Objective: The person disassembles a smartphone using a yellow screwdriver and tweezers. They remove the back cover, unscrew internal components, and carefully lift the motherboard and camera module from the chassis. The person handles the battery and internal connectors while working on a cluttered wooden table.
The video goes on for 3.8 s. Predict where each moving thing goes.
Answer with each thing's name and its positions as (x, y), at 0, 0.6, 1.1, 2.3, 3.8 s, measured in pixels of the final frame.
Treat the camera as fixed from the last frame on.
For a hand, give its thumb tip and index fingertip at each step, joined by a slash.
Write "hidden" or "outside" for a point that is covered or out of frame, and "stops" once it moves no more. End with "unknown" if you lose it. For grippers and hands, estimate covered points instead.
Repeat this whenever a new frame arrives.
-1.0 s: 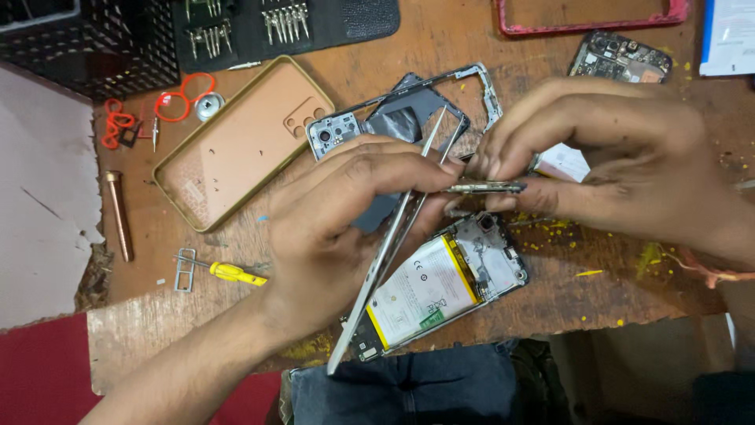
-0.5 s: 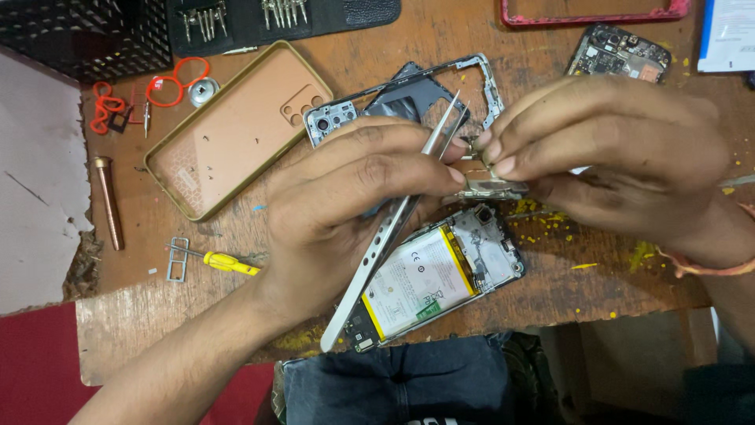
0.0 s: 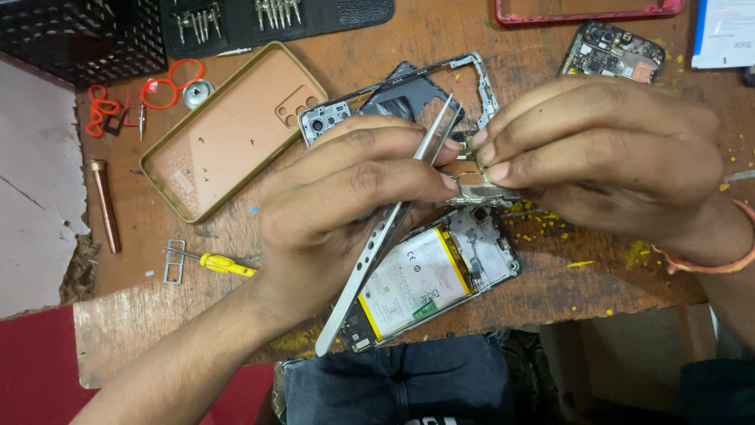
long silver tweezers: (387, 224) (378, 250) outside outside outside
small phone motherboard: (480, 177) (471, 191) outside outside outside
left hand: (455, 210)/(444, 178) (450, 224)/(436, 200) outside outside outside
right hand: (492, 179)/(501, 166) (487, 194)/(499, 176) outside outside outside

